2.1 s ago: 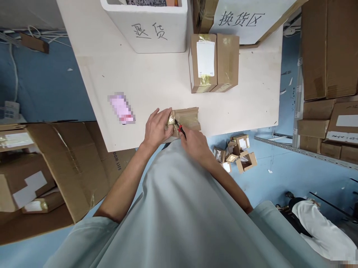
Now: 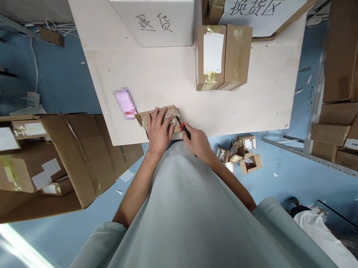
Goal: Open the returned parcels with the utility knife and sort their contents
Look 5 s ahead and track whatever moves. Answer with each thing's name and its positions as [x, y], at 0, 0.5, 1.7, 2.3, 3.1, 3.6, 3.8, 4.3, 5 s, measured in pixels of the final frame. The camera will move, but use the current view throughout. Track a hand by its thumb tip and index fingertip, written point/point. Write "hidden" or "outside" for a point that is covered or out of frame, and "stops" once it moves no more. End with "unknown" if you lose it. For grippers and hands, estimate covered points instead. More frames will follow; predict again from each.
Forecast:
small cardboard parcel: [160, 120] [160, 123] [190, 115] [193, 113] [194, 112] [193, 113] [193, 112] [191, 114] [182, 115]
red and black utility knife: [184, 129] [191, 127] [203, 117] [173, 124] [168, 116] [193, 117] [203, 117] [219, 108] [223, 122]
left hand: [175, 124]/[175, 115] [158, 129]/[160, 119] [169, 115]/[172, 112] [176, 109]/[176, 107] [175, 107]/[176, 106] [173, 106]/[174, 104] [174, 107]/[173, 103] [175, 120]/[174, 117] [183, 124]/[187, 124]
right hand: [184, 132]/[182, 123] [190, 123]/[187, 120] [203, 120]/[204, 113] [179, 127]/[182, 120] [178, 122]/[179, 120] unknown

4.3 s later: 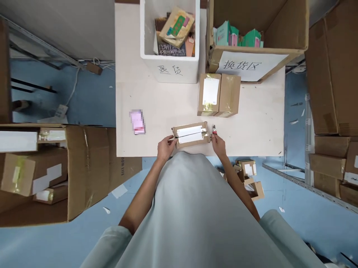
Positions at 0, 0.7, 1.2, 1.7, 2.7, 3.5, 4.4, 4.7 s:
small cardboard parcel: [190, 135] [182, 136] [186, 134] [186, 137] [183, 132] [187, 136] [187, 137] [184, 138]
red and black utility knife: [214, 132] [215, 143] stops
left hand: [176, 139]/[175, 137] [182, 143]/[186, 144] [179, 145]/[182, 141] [179, 147]/[181, 144] [198, 143]/[199, 141] [172, 145]/[175, 144] [180, 144]/[185, 134] [184, 140]/[188, 137]
right hand: [213, 136]/[210, 137] [192, 134]/[189, 129] [192, 122]/[195, 124] [194, 123]/[194, 121] [200, 120]/[199, 126] [203, 120]/[200, 125] [194, 131]/[194, 130] [192, 142]/[190, 137]

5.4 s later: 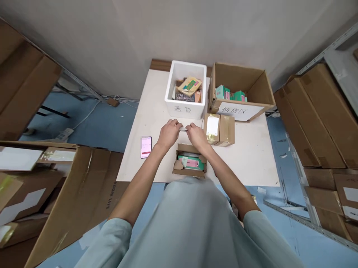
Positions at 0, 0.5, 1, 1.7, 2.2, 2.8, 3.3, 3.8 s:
small cardboard parcel: [190, 163] [190, 163] [191, 163] [190, 165] [192, 162] [189, 165] [192, 172] [181, 174]
clear plastic air cushion: [183, 130] [184, 138] [187, 137] stops
green product box: [191, 162] [191, 162] [191, 162] [195, 163] [195, 163] [194, 162] [193, 149] [206, 142]
left hand: [177, 130]/[181, 130] [177, 141]/[179, 134] [188, 166]/[187, 168] [185, 165]/[188, 162] [187, 166]/[193, 160] [185, 165]/[192, 158] [193, 156]/[190, 144] [212, 148]/[202, 139]
right hand: [188, 132]/[187, 132] [192, 139]/[190, 135] [197, 163]/[197, 163] [200, 174]/[201, 161] [199, 174]/[201, 161] [199, 178]/[202, 156] [196, 168]/[206, 149] [201, 159]/[215, 144]

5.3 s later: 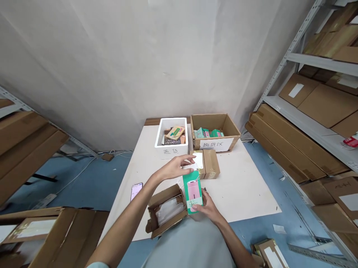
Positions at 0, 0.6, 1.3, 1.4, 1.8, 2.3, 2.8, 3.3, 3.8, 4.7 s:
green product box: [193, 191] [194, 198] [196, 201] [196, 198] [195, 196] [196, 194] [191, 197] [191, 203] [206, 194] hidden
pink bottle: hidden hidden hidden hidden hidden hidden hidden [181, 180] [177, 161] [193, 181]
left hand: [194, 172]/[197, 159] [186, 180]/[197, 167] [187, 166]/[192, 159] [187, 167]/[191, 160] [183, 173]/[189, 176] [183, 175]/[180, 178] [181, 179]/[181, 176] [179, 193]/[183, 180] [170, 151]/[169, 147] [185, 161]/[188, 164]
right hand: [193, 206]/[193, 190] [195, 214]/[194, 195] [197, 215]/[195, 197] [197, 213]/[194, 196] [197, 210]/[194, 195] [197, 207]/[195, 194] [195, 212]/[191, 195] [196, 217]/[190, 201] [211, 208]/[213, 196] [195, 198]/[200, 184]

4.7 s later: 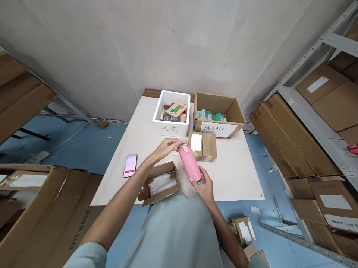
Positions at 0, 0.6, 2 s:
pink bottle: [190, 162] [194, 168] [195, 171]
left hand: [184, 140]/[187, 144] [183, 151]/[185, 146] [183, 152]/[186, 148]
right hand: [189, 178]/[195, 166] [203, 177]/[190, 180] [206, 176]/[194, 183]

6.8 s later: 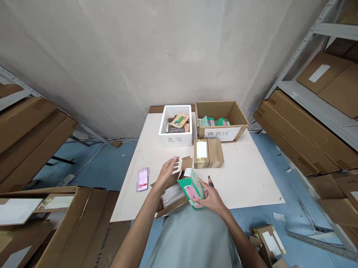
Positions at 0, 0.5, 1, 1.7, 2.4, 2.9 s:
green product box: [194, 187] [193, 191] [194, 192] [196, 194] [196, 195] [196, 189]
left hand: [177, 156]/[181, 159] [177, 158]/[179, 159] [184, 176]/[185, 175] [187, 177]/[189, 176] [189, 177]/[191, 178] [185, 172]/[189, 168]

